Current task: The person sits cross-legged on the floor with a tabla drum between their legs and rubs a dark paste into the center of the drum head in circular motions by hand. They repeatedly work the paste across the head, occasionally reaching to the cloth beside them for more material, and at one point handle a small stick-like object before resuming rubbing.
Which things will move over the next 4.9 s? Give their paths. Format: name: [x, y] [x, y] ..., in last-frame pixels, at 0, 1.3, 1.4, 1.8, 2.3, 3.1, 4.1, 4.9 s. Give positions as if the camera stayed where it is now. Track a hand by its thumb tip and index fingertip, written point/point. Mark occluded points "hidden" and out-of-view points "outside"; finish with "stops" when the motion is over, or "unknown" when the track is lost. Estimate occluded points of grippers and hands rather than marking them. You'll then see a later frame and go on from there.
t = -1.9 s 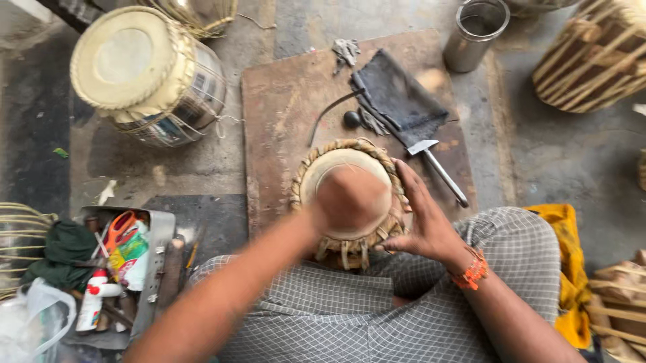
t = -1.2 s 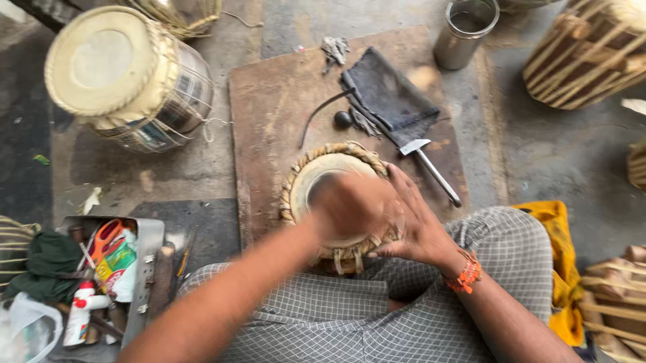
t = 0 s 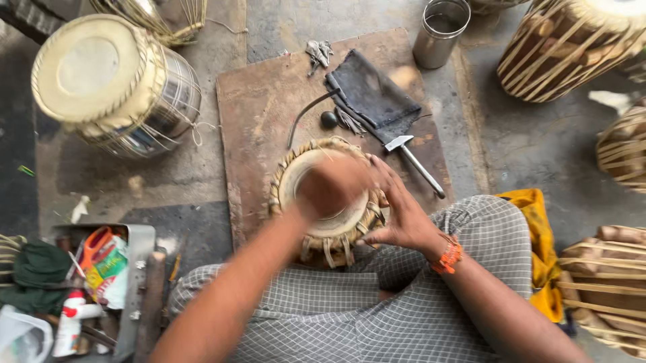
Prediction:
small wooden tabla drum with black center: [326, 197] [355, 188] [352, 196] [349, 200] [349, 201] [348, 212] stops
left hand: [362, 165]/[362, 151] [321, 136]/[332, 136] [320, 138]/[330, 138] [314, 142]/[320, 140] [319, 153]/[308, 150] [318, 150]/[311, 155] [330, 161]/[332, 150] [325, 160]/[329, 150]
right hand: [361, 245]/[374, 163] [333, 224]/[331, 211] [328, 185]/[326, 170] [340, 191]/[343, 183] [321, 249]/[320, 235] [317, 191]/[331, 185] [378, 210]/[377, 199] [325, 215]/[344, 206]

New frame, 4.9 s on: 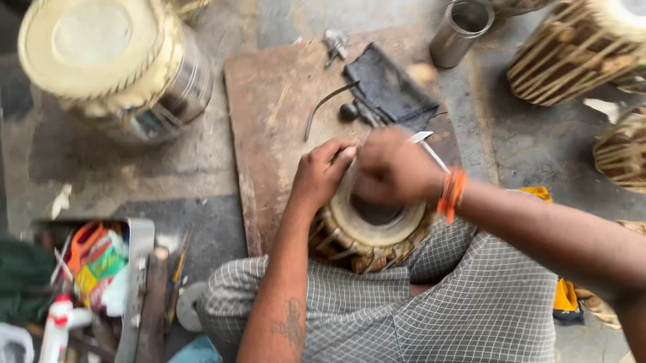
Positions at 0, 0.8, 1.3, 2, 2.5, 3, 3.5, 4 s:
small wooden tabla drum with black center: [371, 210] [376, 196] [373, 204] [368, 197] [370, 200] [370, 189] [365, 197] [367, 183]
left hand: [352, 151]/[354, 142] [350, 146]/[344, 149] [348, 149]/[348, 134] [339, 144]/[331, 148] [346, 147]/[347, 139] [352, 146]/[333, 147] [346, 148]/[340, 133] [345, 148]/[320, 155]
right hand: [354, 208]/[374, 199] [353, 242]/[357, 229] [360, 221]/[350, 201] [348, 205]/[351, 191] [341, 210]/[355, 200] [343, 240]/[360, 228] [365, 188]/[365, 178] [338, 240]/[363, 224]

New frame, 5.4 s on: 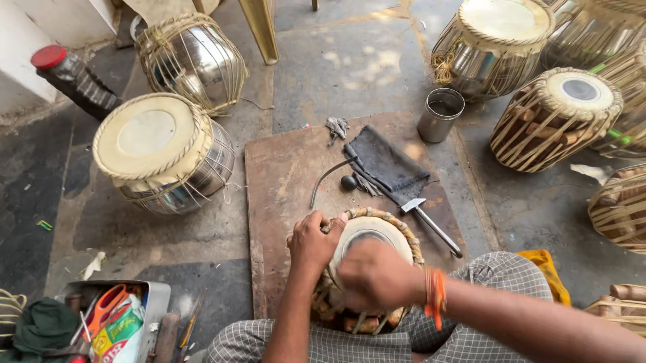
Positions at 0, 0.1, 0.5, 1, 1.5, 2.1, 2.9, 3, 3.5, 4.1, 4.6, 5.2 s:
left hand: [345, 219]/[326, 226] [347, 220]/[331, 218] [348, 221]/[344, 211] [350, 225]/[341, 213] [349, 220]/[338, 214] stops
right hand: [342, 291]/[352, 278] [349, 299]/[359, 285] [340, 301]/[362, 287] [345, 259]/[356, 248] [355, 289]/[357, 277] [344, 282]/[352, 271] [351, 309]/[362, 294] [351, 270]/[359, 258] [338, 289]/[357, 273] [347, 265]/[359, 254] [340, 298]/[357, 285] [346, 259]/[353, 246]

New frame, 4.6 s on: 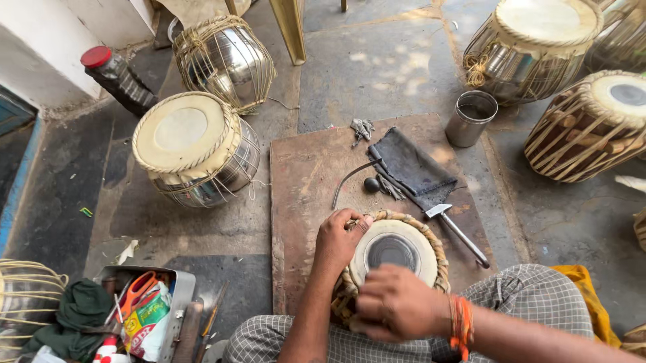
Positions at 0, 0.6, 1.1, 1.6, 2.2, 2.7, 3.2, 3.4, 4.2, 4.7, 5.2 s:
small wooden tabla drum with black center: [391, 262] [389, 277] [392, 264] [392, 276] [373, 271] [366, 270] [364, 263] [373, 275] [364, 257] [376, 278] [391, 275]
left hand: [369, 219]/[359, 222] [369, 220]/[360, 219] [371, 221]/[359, 221] [357, 216]/[354, 221] [338, 222]/[337, 223] [327, 213]/[331, 218] [334, 215]/[335, 218] [339, 221]/[336, 218] [330, 214]/[336, 219] [341, 219]/[346, 220] [351, 217]/[356, 220]
right hand: [362, 298]/[379, 287] [369, 260]/[376, 248] [375, 303]/[383, 289] [364, 265]/[373, 254] [356, 305]/[363, 298] [354, 264]/[354, 256] [347, 292]/[345, 281] [347, 269]/[347, 259] [348, 297]/[344, 284] [355, 266]/[360, 255] [351, 295]/[347, 279]

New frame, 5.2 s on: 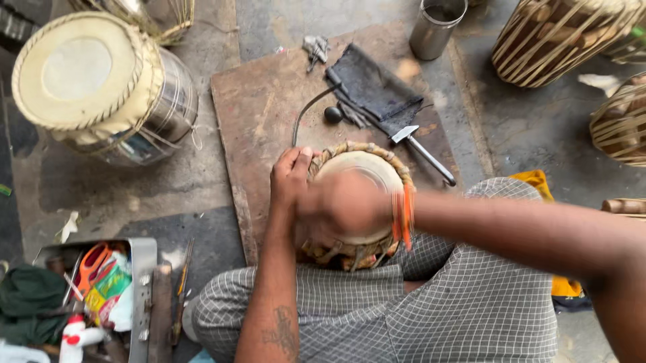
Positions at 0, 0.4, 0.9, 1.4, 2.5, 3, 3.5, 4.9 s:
left hand: [307, 150]/[314, 153] [307, 152]/[314, 155] [307, 146]/[313, 151] [307, 145]/[311, 148] [307, 146]/[310, 150] [308, 151]/[307, 159] [302, 151]/[306, 157] [355, 265]/[322, 204]
right hand: [314, 232]/[307, 216] [311, 220]/[311, 206] [331, 186]/[334, 175] [343, 213]/[351, 200] [331, 236]/[339, 223] [335, 198]/[339, 188] [314, 282]/[320, 267] [384, 174]/[373, 161]

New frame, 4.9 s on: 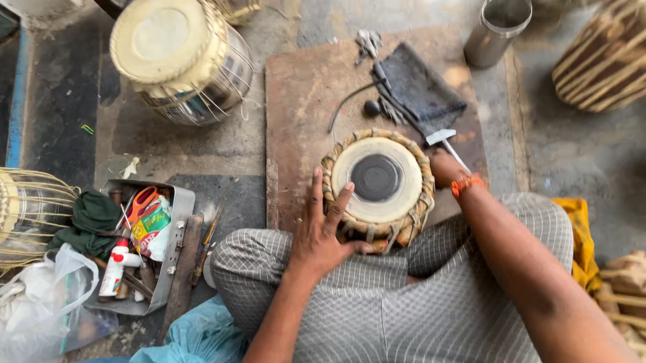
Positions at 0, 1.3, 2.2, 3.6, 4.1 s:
small wooden tabla drum with black center: [376, 187] [395, 168] [381, 191] [380, 213] [380, 213]
left hand: [371, 252]/[350, 187] [366, 123]/[358, 116] [340, 157]/[340, 153] [336, 132]/[332, 143] [333, 142]/[330, 146]
right hand: [419, 177]/[410, 162] [418, 213]/[427, 141] [412, 242]/[407, 188] [443, 199]/[424, 174] [437, 113]/[446, 117]

